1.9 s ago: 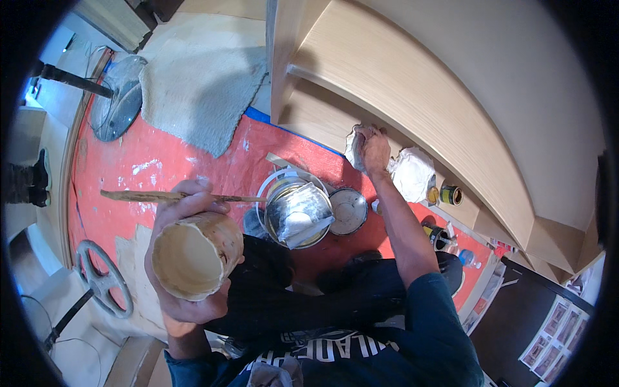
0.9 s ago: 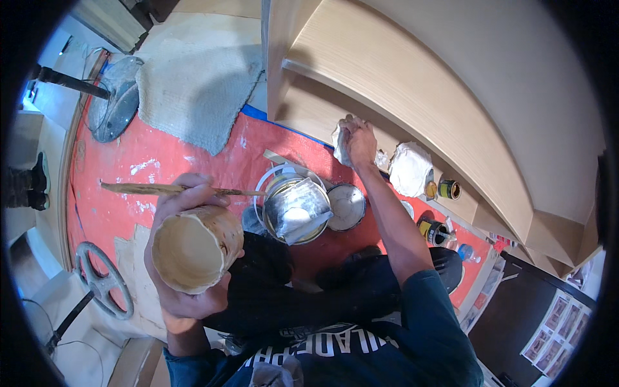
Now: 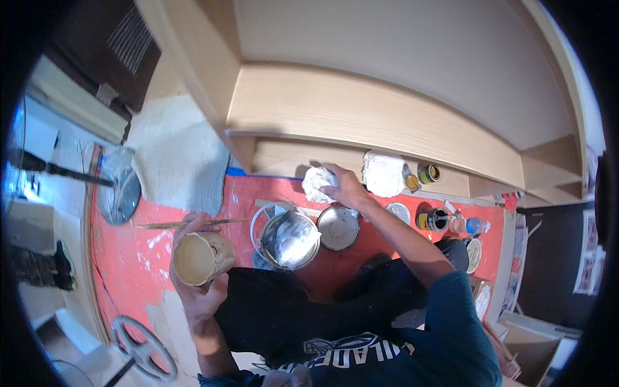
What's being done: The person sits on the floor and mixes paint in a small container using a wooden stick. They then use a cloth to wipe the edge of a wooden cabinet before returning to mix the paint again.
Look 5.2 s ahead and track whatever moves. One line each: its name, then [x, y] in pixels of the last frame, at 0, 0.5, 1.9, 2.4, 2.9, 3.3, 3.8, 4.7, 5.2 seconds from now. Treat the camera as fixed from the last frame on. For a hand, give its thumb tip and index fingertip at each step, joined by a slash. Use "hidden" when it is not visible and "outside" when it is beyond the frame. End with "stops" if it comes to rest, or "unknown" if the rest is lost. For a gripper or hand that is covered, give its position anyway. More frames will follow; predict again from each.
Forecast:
small paint mixing cup: [202, 257] [223, 224] [248, 222] [266, 234] [296, 240] [317, 247] [319, 254] [302, 237] [341, 260]
wooden stirring stick: [192, 223] [218, 197] [233, 193] [261, 204] [295, 206] [322, 210] [298, 208] [277, 201] [339, 231]
crumpled stained white rag: [319, 184] [357, 215] [348, 193] [360, 200] [362, 224] [355, 235] [353, 238] [323, 163] [319, 158]
left hand: [228, 269]/[206, 222] [243, 243]/[222, 193] [272, 243]/[242, 181] [292, 255]/[268, 200] [311, 263]/[307, 208] [328, 270]/[338, 220] [334, 275]/[334, 227] [320, 261]/[317, 215] [350, 277]/[353, 240]
right hand: [322, 187]/[320, 171] [358, 191]/[359, 186] [365, 179]/[363, 175] [367, 178]/[369, 168] [361, 197]/[354, 200] [346, 228]/[355, 215] [353, 221]/[343, 211] [359, 157]/[350, 159] [441, 230]/[439, 225]

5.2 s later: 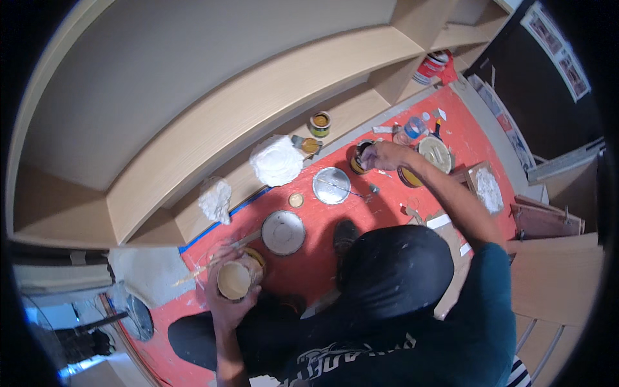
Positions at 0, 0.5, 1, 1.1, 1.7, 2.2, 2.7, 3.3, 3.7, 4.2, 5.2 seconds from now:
small paint mixing cup: [237, 278] [279, 238] [309, 220] [311, 220] [320, 201] [345, 183] [340, 178] [354, 157] [360, 154] [362, 150] [367, 153]
wooden stirring stick: [217, 258] [251, 225] [286, 204] [288, 204] [296, 188] [325, 173] [320, 168] hidden hidden hidden hidden
paintbrush with dark-stained bristles: [370, 149] [370, 149] [374, 148] [372, 151] [371, 155] [372, 154] [372, 153] [393, 139] [390, 138] [389, 131] [393, 132]
left hand: [260, 285]/[236, 256] [301, 250]/[283, 219] [325, 234]/[313, 203] [326, 234]/[315, 202] [333, 212]/[320, 182] [354, 195]/[340, 169] [350, 186]/[336, 166] [359, 166]/[349, 147] [364, 165]/[354, 143] [365, 161]/[355, 140] [371, 163]/[362, 143]
right hand: [365, 164]/[364, 160] [376, 150]/[382, 139] [375, 156]/[376, 151] [374, 158]/[373, 153] [376, 161]/[370, 156] [376, 160]/[371, 156] [371, 159]/[373, 157] [413, 140]/[412, 137] [407, 133]/[407, 134] [401, 129]/[407, 127] [407, 137]/[413, 127]

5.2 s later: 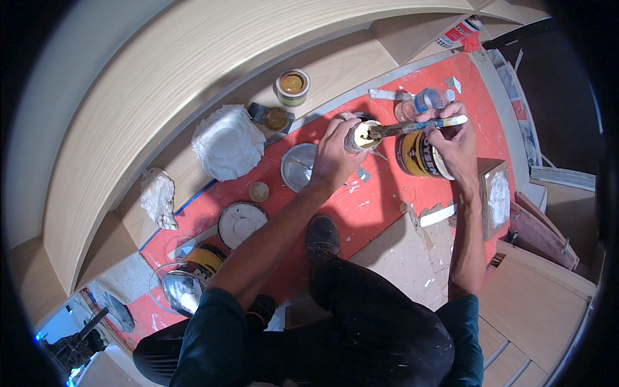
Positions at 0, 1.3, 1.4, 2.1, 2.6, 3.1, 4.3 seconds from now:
small paint mixing cup: [364, 136] [360, 137] [358, 139] [311, 152] [324, 145] [351, 135] [344, 142]
paintbrush with dark-stained bristles: [414, 126] [413, 123] [414, 125] [365, 130] [379, 131] [400, 132] [410, 125]
left hand: [366, 151]/[358, 121] [364, 151]/[355, 122] [364, 151]/[353, 123] [325, 164]/[306, 134] [334, 158]/[319, 130] [356, 150]/[347, 123] [351, 158]/[339, 128]
right hand: [429, 129]/[441, 117] [433, 109]/[440, 110] [437, 110]/[446, 110] [361, 137]/[366, 132] [386, 125]/[387, 133] [427, 126]/[425, 125] [425, 127]/[429, 114]

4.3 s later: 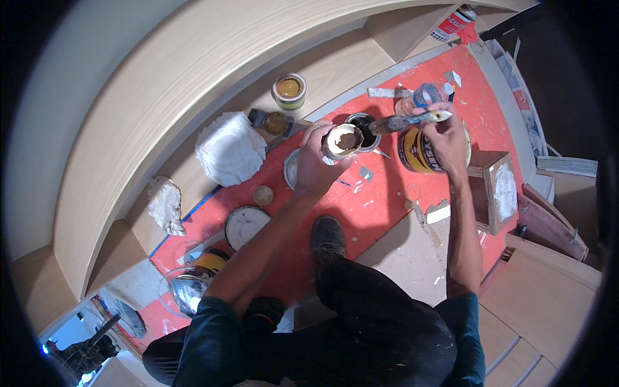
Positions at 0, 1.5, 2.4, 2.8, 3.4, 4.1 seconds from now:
small paint mixing cup: [342, 142] [232, 268] [199, 261] stops
wooden stirring stick: hidden [254, 305] [183, 285] [191, 291] [193, 276] [201, 278]
paintbrush with dark-stained bristles: [408, 121] [283, 313] hidden hidden hidden hidden
left hand: [350, 158]/[337, 129] [256, 292]/[223, 244] [222, 278]/[175, 243] [230, 279]/[183, 241] [225, 277]/[181, 241] [225, 279]/[181, 240]
right hand: [423, 122]/[426, 109] [374, 329]/[374, 298] [187, 299]/[186, 286] [188, 297]/[187, 284] [192, 284]/[190, 270] [193, 281]/[193, 267]

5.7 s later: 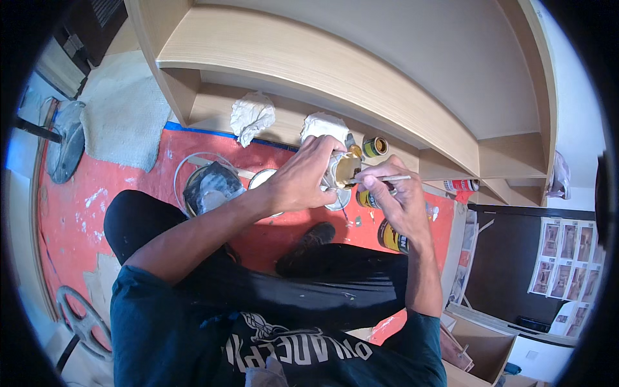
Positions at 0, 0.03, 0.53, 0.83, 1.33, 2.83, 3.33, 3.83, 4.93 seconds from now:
small paint mixing cup: [343, 170] [344, 171] [345, 170] [343, 168] [331, 161] [332, 160] [338, 163] [343, 163] [339, 159]
wooden stirring stick: [378, 179] [378, 178] [382, 179] [386, 171] [377, 165] [363, 144] [382, 153] [390, 158] [374, 150]
right hand: [369, 178]/[366, 174] [367, 179]/[364, 176] [364, 181]/[360, 174] [370, 171]/[369, 166] [376, 168]/[376, 163] [359, 148]/[359, 143] [375, 155]/[370, 154] [383, 159]/[386, 155] [363, 150]/[366, 150]

